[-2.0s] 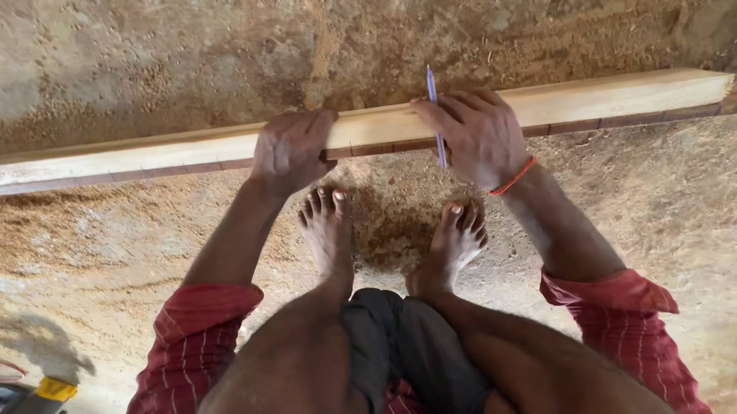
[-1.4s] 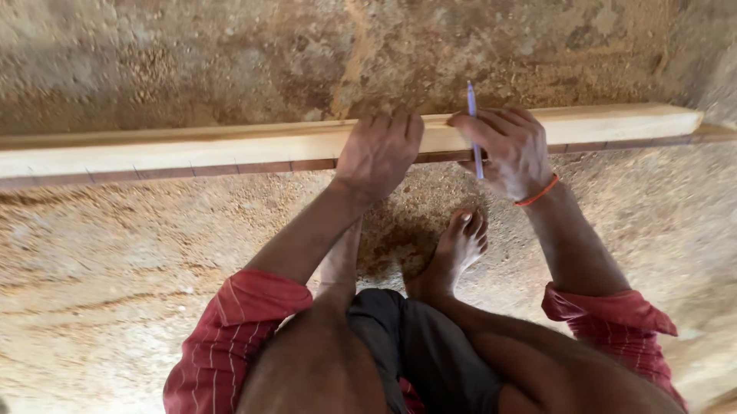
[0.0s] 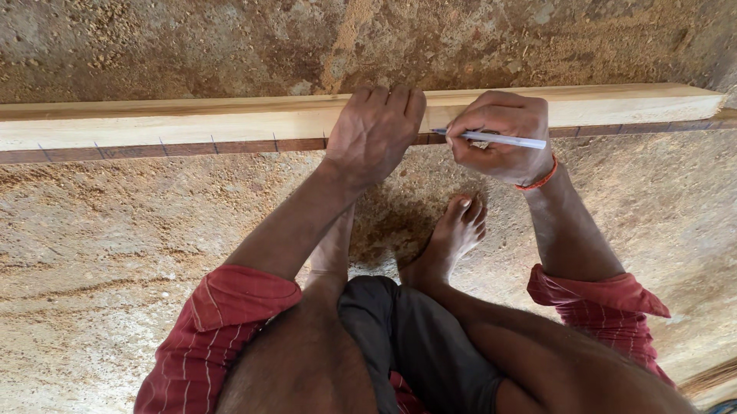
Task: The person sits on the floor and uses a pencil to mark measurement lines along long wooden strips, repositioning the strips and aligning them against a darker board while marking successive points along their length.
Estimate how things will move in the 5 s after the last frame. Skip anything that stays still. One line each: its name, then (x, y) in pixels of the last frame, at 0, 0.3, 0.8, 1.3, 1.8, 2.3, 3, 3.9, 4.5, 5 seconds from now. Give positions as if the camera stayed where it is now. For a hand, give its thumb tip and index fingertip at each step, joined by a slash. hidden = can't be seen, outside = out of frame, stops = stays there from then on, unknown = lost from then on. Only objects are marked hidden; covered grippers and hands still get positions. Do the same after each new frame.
blue and white pen: (491, 138) (491, 138) (491, 137) (490, 134) (524, 113) (496, 116) (557, 142) (530, 143) stops
long pale wooden strip: (322, 118) (324, 117) (325, 116) (323, 115) (319, 114) (328, 116) (353, 116) stops
long dark brown board: (317, 144) (318, 143) (318, 142) (316, 141) (310, 141) (317, 142) (347, 141) stops
left hand: (398, 111)/(404, 97) (399, 111)/(405, 93) (395, 118)/(405, 94) (396, 109)/(404, 91) (397, 108)/(401, 89) (405, 121)/(412, 89) (435, 113)/(439, 89) stops
right hand: (451, 135)/(453, 130) (452, 134)/(453, 131) (453, 133)/(454, 128) (454, 130)/(458, 123) (483, 144)/(502, 95) (473, 123)/(481, 105) (532, 144)/(525, 113) (487, 140)/(495, 134) stops

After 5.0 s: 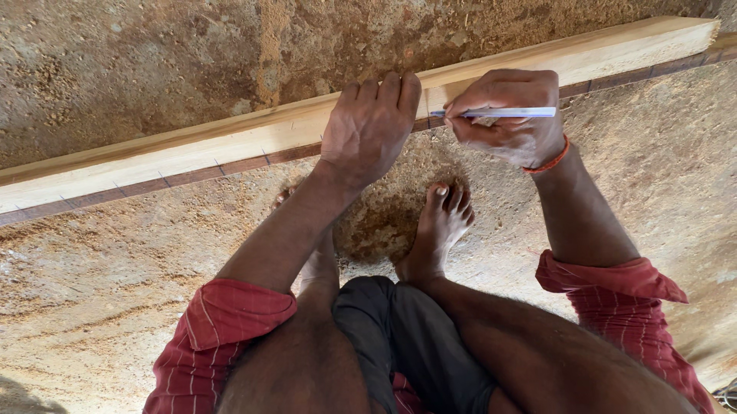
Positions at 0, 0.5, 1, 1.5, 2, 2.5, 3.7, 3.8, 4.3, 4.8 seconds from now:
blue and white pen: (495, 113) (509, 104) (548, 82) (515, 82) (560, 86) (548, 105) (541, 106) (540, 107) (539, 106) (591, 84)
long pale wooden strip: (317, 122) (316, 121) (314, 122) (332, 122) (343, 118) stops
long dark brown board: (313, 149) (314, 150) (309, 150) (328, 148) (342, 147) stops
left hand: (398, 103)/(400, 73) (395, 106)/(399, 74) (398, 98)/(396, 77) (413, 102)/(418, 74) (430, 96)/(430, 73) (429, 99)/(430, 71) (425, 98)/(429, 71) stops
right hand: (448, 116)/(453, 108) (461, 108)/(467, 103) (505, 99)/(514, 66) (478, 113)/(494, 80) (532, 125)/(521, 64) (497, 111)/(509, 106) (489, 110)/(502, 106) (490, 111)/(502, 108) (488, 109)/(499, 107) (531, 94)/(544, 85)

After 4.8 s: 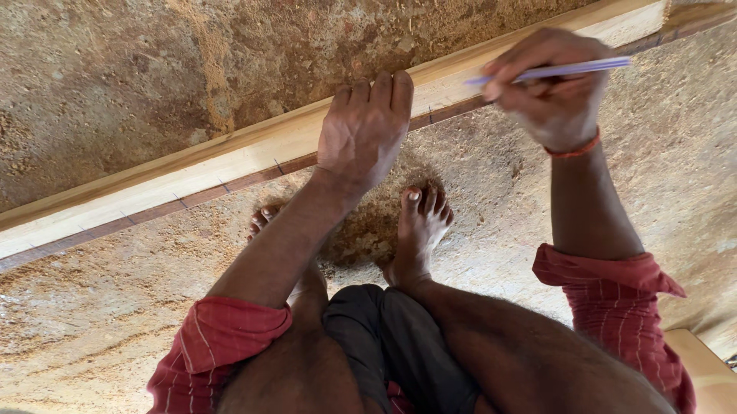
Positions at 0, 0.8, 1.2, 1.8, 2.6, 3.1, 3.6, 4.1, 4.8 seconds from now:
blue and white pen: (550, 71) (519, 60) (390, 91) (362, 88) (416, 103) (409, 110) stops
long pale wooden strip: (311, 130) (308, 129) (207, 158) (209, 146) (223, 143) stops
long dark brown board: (311, 161) (319, 157) (207, 185) (240, 162) (246, 163) stops
left hand: (389, 98)/(390, 72) (395, 98)/(393, 79) (282, 124)/(284, 114) (323, 111)/(320, 82) (323, 105)/(322, 77) stops
right hand: (492, 87)/(504, 76) (487, 86)/(498, 64) (378, 113)/(374, 93) (360, 112)/(344, 86) (374, 121)/(378, 117) stops

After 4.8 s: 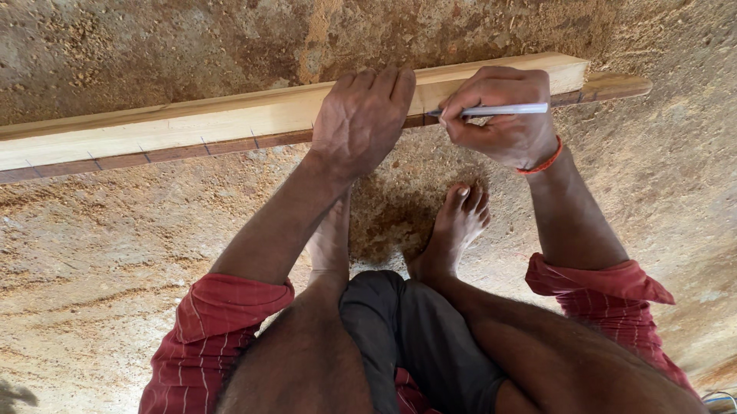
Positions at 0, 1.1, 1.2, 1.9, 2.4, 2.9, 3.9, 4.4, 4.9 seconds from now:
blue and white pen: (489, 110) (520, 95) (554, 89) (503, 82) (545, 89) (541, 110) (534, 113) stops
long dark brown board: (304, 136) (302, 134) (301, 134) (319, 133) (326, 134) stops
left hand: (394, 92)/(397, 70) (390, 95)/(396, 71) (389, 94)/(397, 68) (417, 93)/(421, 64) (425, 90)/(426, 75) stops
right hand: (443, 116)/(451, 113) (468, 99)/(477, 90) (507, 77)/(506, 65) (472, 106)/(482, 81) (522, 131)/(507, 69) (490, 116)/(501, 112) (483, 112)/(492, 108) stops

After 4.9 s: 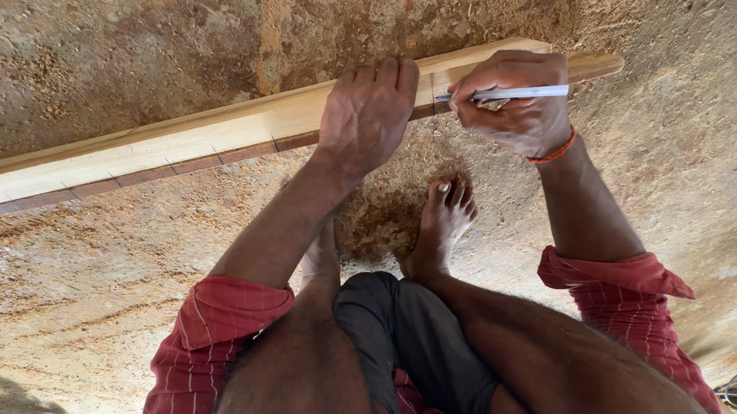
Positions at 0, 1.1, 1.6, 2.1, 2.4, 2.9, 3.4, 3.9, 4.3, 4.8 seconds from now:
blue and white pen: (503, 93) (507, 90) (532, 52) (465, 76) (456, 79) (611, 73) (540, 92) (495, 115) stops
long pale wooden strip: (276, 116) (276, 116) (277, 115) (240, 130) (225, 133) (238, 131) stops
long dark brown board: (306, 139) (306, 139) (306, 138) (259, 154) (261, 151) (272, 150) stops
left hand: (396, 79)/(397, 62) (397, 80)/(395, 64) (398, 77)/(394, 65) (342, 97)/(345, 84) (379, 93)/(383, 68) (397, 90)/(394, 81) (392, 92)/(393, 79) (392, 93)/(393, 76) stops
right hand: (455, 96)/(461, 94) (459, 98)/(467, 95) (512, 61)/(509, 48) (447, 85)/(451, 74) (436, 95)/(442, 75) (613, 33)/(571, 18) (494, 80)/(500, 78) (455, 117)/(463, 115) stops

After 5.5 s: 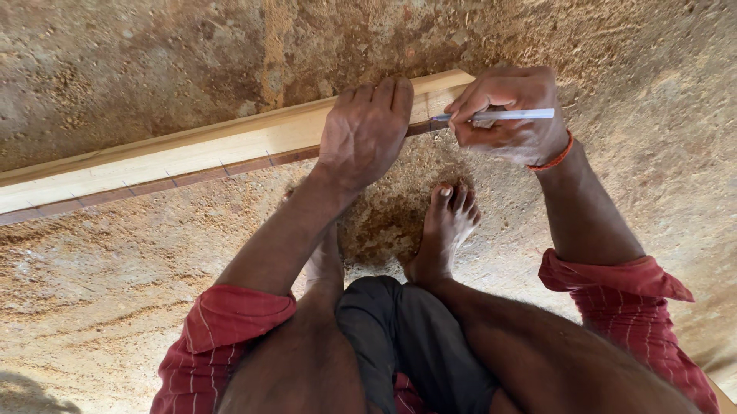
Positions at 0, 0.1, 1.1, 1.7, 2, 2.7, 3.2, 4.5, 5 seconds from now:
blue and white pen: (494, 115) (494, 113) (496, 89) (497, 79) (507, 70) (551, 84) (513, 99) (505, 144) (527, 151)
long pale wooden strip: (237, 140) (234, 141) (142, 149) (121, 148) (118, 146) (155, 145) (136, 159) (145, 155) (151, 154)
long dark brown board: (271, 161) (269, 162) (204, 155) (184, 152) (185, 150) (205, 152) (271, 140) (262, 163) (263, 168)
left hand: (395, 97)/(396, 80) (398, 98)/(396, 82) (409, 87)/(407, 68) (414, 78)/(407, 63) (413, 73)/(408, 53) (403, 107)/(411, 49) (258, 136)/(217, 88) (266, 148)/(229, 111) (260, 144)/(232, 115)
right hand: (451, 117)/(463, 114) (449, 117)/(460, 114) (459, 98)/(465, 93) (463, 97)/(466, 84) (471, 84)/(472, 76) (521, 76)/(534, 58) (484, 104)/(494, 86) (483, 136)/(492, 133) (504, 138)/(494, 124)

